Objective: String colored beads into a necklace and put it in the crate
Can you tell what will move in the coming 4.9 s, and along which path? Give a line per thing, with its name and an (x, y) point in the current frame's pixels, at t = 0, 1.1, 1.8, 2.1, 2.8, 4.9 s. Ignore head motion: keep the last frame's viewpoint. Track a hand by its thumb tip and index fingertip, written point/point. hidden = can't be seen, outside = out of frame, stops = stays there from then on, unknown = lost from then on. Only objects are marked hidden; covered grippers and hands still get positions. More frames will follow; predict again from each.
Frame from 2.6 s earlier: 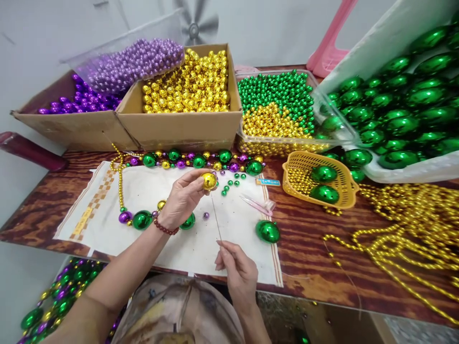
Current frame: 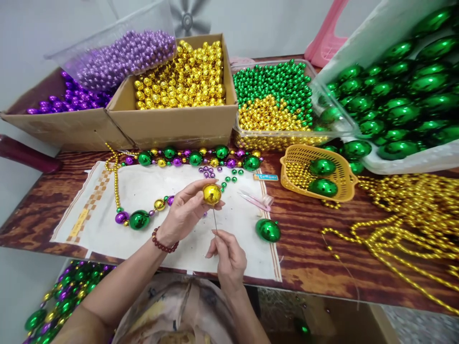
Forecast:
large gold bead: (212, 195) (210, 198) (205, 195) (195, 181) (182, 181) (182, 181)
long threading needle: (214, 220) (216, 225) (212, 219) (210, 217) (230, 212) hidden
left hand: (205, 192)/(215, 182) (204, 195)/(210, 184) (207, 196)/(202, 184) (201, 186)/(198, 178) unknown
right hand: (219, 239)/(210, 233) (220, 243)/(211, 240) (219, 238)/(211, 237) (219, 229)/(214, 231) (233, 241)/(230, 234) (312, 299)/(315, 305)

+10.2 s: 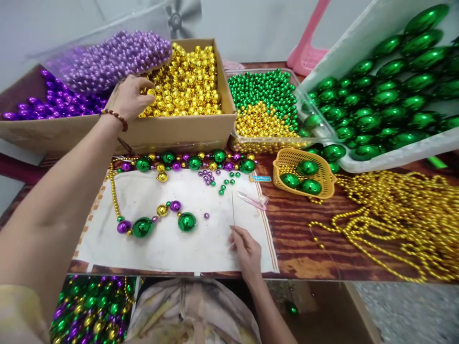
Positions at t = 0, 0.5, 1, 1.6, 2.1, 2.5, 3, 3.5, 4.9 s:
long threading needle: (233, 209) (231, 209) (217, 218) (215, 226) (210, 227) (212, 227) (211, 228) (209, 223) (246, 210)
large gold bead: hidden (177, 180) (196, 196) (203, 200) (201, 195) (206, 206) (201, 206) (201, 206) (247, 227)
right hand: (234, 232)/(229, 228) (233, 232)/(228, 227) (228, 245)/(221, 242) (226, 256)/(218, 250) (220, 256)/(212, 250) (218, 249)/(210, 244) (217, 248)/(210, 244) (213, 240)/(207, 235) (249, 239)/(246, 240)

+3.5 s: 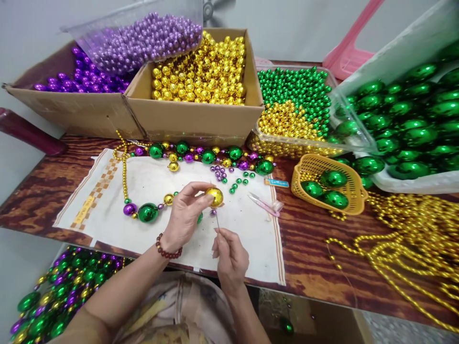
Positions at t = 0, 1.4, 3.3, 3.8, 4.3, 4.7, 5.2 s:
long threading needle: (217, 219) (258, 212) hidden (236, 199) (232, 198) (242, 204) (235, 211)
large gold bead: (214, 198) (258, 230) hidden (240, 214) (239, 218) (246, 231) (241, 238)
small green bead: hidden (240, 183) hidden (239, 207) (236, 209) (244, 220) (238, 227)
large purple bead: hidden hidden hidden hidden (153, 99) (237, 187) (239, 192)
left hand: (213, 196)/(212, 188) (234, 191)/(236, 195) (98, 74)/(105, 77) unknown
right hand: (220, 237)/(213, 231) (258, 243)/(254, 244) unknown

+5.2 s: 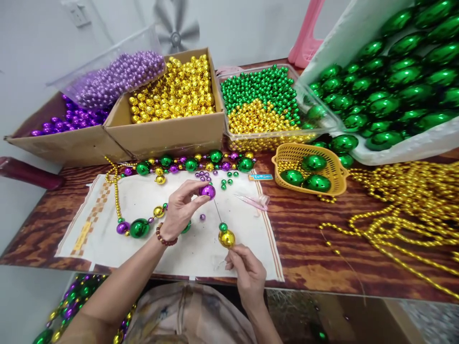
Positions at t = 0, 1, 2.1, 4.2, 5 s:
long threading needle: (218, 212) (213, 212) (207, 211) (230, 225) (234, 183)
large gold bead: (227, 238) (216, 228) (210, 230) (232, 230) (241, 224)
small green bead: (223, 227) (214, 218) (208, 220) (230, 223) (238, 211)
large purple bead: (208, 192) (204, 196) (197, 194) (226, 214) (236, 196)
left hand: (209, 197)/(209, 184) (204, 197)/(203, 185) (200, 199)/(197, 183) unknown
right hand: (233, 251)/(227, 254) (220, 240)/(215, 244) (213, 241)/(207, 247) (237, 237)/(234, 245) (245, 238)/(239, 241)

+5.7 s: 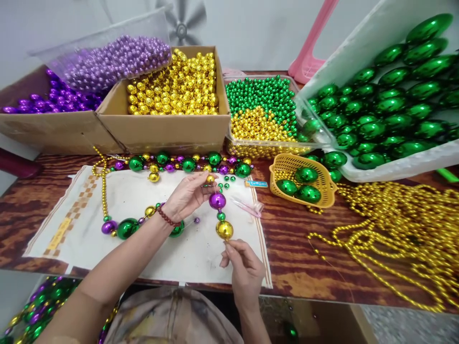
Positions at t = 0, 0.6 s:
long threading needle: (215, 189) (220, 207)
left hand: (211, 172)/(216, 176) (217, 179)/(219, 183)
right hand: (229, 244)/(224, 247) (229, 238)/(232, 234)

